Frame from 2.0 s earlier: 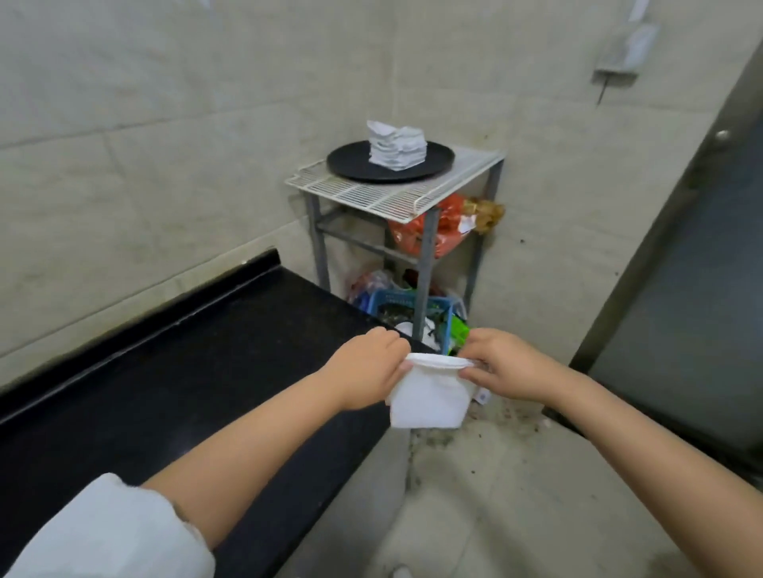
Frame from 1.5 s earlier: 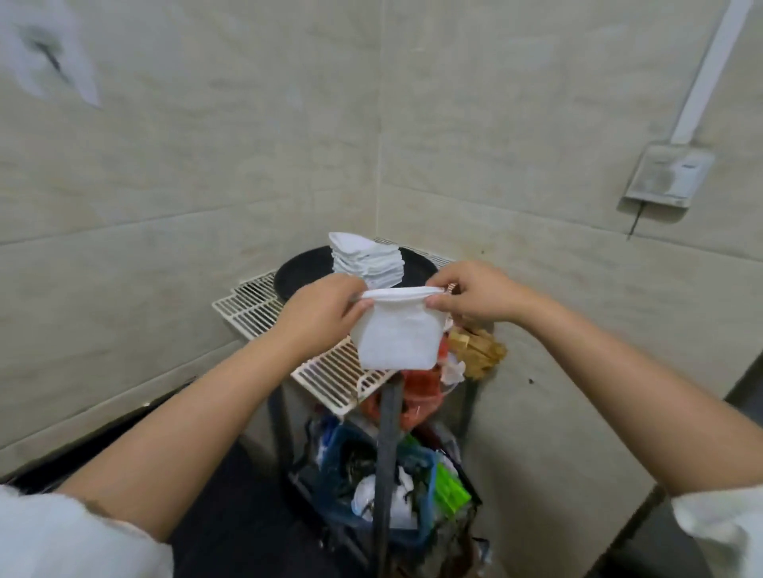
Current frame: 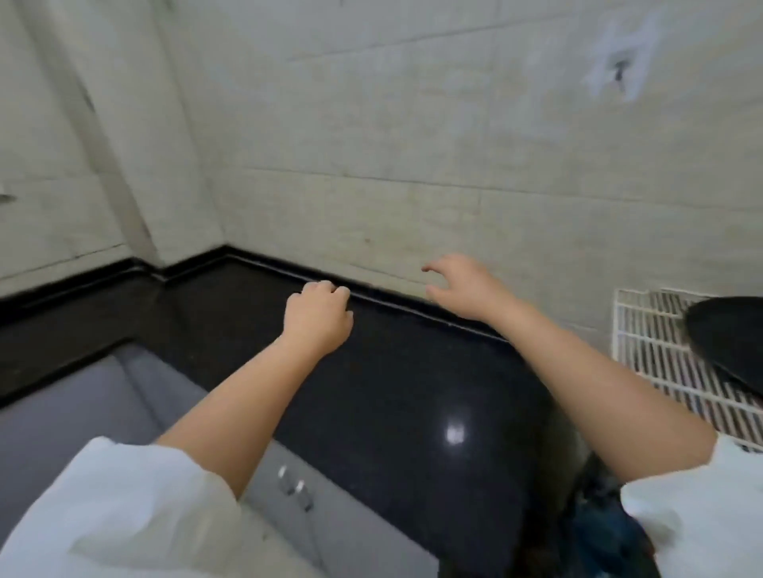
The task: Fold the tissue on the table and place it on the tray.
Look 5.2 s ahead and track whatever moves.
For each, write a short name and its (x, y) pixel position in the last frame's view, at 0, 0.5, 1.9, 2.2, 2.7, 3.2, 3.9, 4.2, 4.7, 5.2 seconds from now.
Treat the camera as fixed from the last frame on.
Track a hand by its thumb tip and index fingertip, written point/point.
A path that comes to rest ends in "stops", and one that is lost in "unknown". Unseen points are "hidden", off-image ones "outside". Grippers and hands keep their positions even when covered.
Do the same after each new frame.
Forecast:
white tissue: hidden outside outside outside outside outside (188, 260) (199, 309) (221, 323) (216, 318)
left hand: (350, 305)/(342, 291) outside outside outside outside outside (191, 269)/(187, 279) (184, 321)/(176, 313) (225, 309)/(227, 315) (219, 310)/(221, 315)
right hand: (427, 286)/(422, 265) outside outside outside outside outside (246, 285)/(244, 283) (223, 336)/(224, 341) (258, 330)/(262, 335) (251, 326)/(247, 330)

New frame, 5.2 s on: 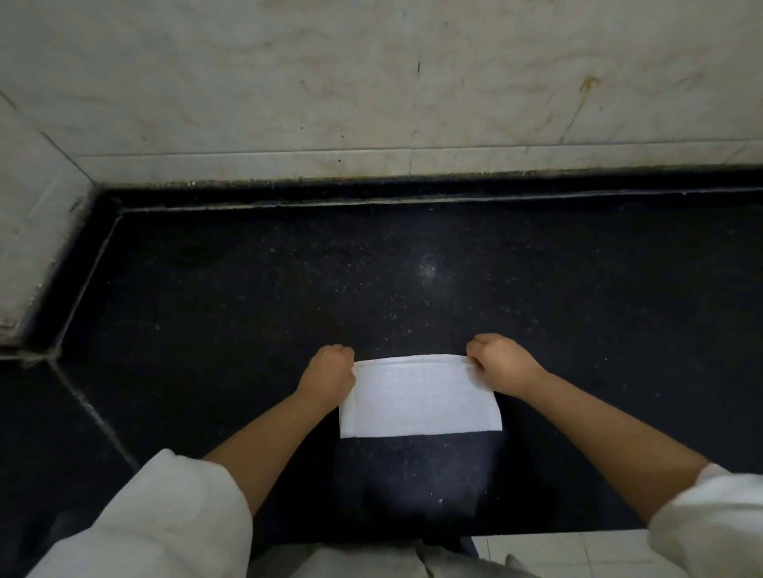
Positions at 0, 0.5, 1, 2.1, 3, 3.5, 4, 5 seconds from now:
white tissue: (420, 397) (450, 300) (459, 393) (418, 389) (520, 417) outside outside outside
left hand: (343, 360)/(346, 364) (369, 296)/(362, 297) (399, 460)/(385, 464) (314, 400)/(294, 363) (485, 438)/(476, 445) outside outside outside
right hand: (477, 361)/(474, 371) (536, 317)/(531, 315) (539, 424)/(546, 432) (378, 423)/(393, 413) (557, 427)/(544, 422) outside outside outside

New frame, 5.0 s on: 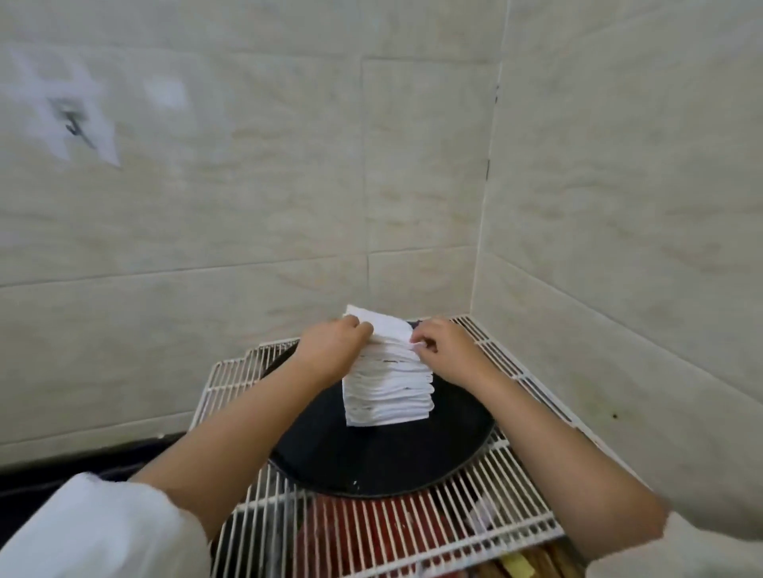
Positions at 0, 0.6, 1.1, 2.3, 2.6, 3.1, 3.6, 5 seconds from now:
white tissue: (381, 327) (359, 328) hidden hidden hidden hidden hidden hidden
left hand: (350, 339)/(358, 326) (291, 359)/(287, 343) unknown
right hand: (420, 342)/(412, 339) (382, 344)/(380, 338) unknown

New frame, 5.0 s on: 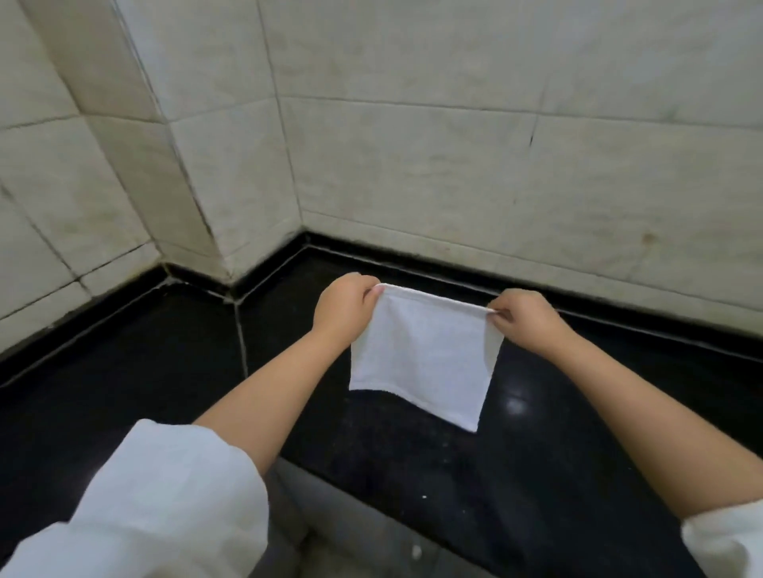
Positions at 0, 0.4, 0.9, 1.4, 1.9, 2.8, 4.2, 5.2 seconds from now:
white tissue: (427, 354) (495, 391) (499, 454) (497, 457) (495, 461) (491, 376) (439, 398) (437, 407)
left hand: (376, 278)/(372, 294) (425, 390)/(413, 400) (462, 394)/(461, 400) (450, 403)/(447, 406) (448, 404)/(441, 405) (415, 386)/(415, 384) (369, 393)/(368, 371) (421, 475)/(420, 462)
right hand: (493, 312)/(493, 316) (549, 438)/(551, 451) (579, 460)/(576, 469) (574, 458)/(567, 465) (575, 464)/(568, 464) (565, 436)/(560, 428) (405, 444)/(412, 435) (457, 469)/(450, 465)

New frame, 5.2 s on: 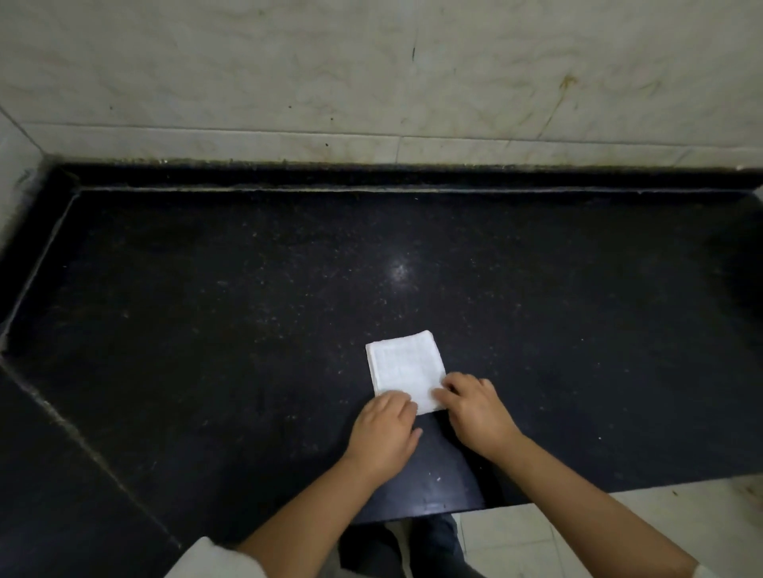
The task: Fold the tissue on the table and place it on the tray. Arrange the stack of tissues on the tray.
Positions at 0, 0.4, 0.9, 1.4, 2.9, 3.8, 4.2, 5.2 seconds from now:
white tissue: (407, 371) (441, 376) outside outside outside outside outside outside
left hand: (424, 460)/(414, 442) (412, 434)/(415, 428) outside outside outside outside outside outside
right hand: (459, 432)/(445, 427) (483, 395)/(470, 394) outside outside outside outside outside outside

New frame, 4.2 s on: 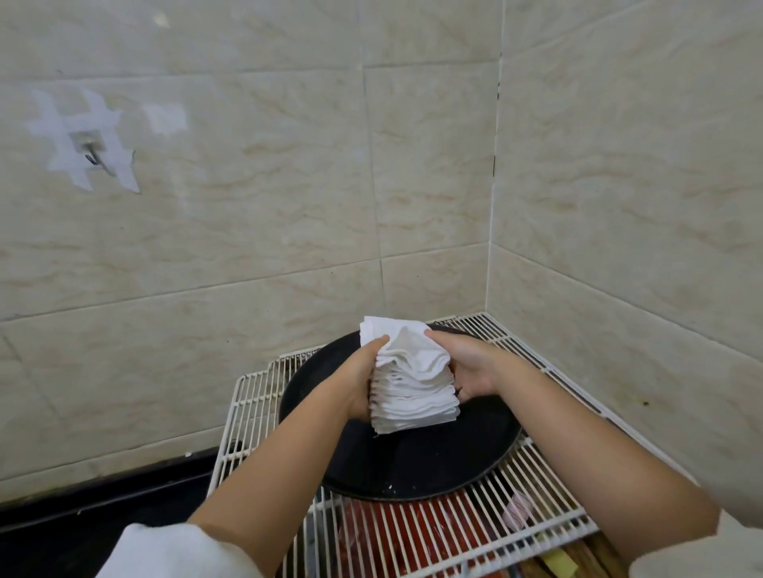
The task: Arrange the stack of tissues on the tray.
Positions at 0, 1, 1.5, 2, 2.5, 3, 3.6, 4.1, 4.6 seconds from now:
left hand: (392, 339)/(414, 368) (376, 324)/(384, 334) (398, 375)/(375, 328) (404, 399)/(376, 348) (402, 404)/(373, 353) (407, 400)/(379, 357) (404, 404)/(378, 355) (360, 403)/(335, 371) (339, 397)/(327, 376)
right hand: (420, 334)/(407, 361) (395, 403)/(412, 326) (428, 374)/(417, 341) (429, 388)/(431, 372) (423, 387)/(425, 364) (421, 384)/(423, 361) (447, 400)/(442, 381) (402, 369)/(407, 325) (368, 413)/(359, 361)

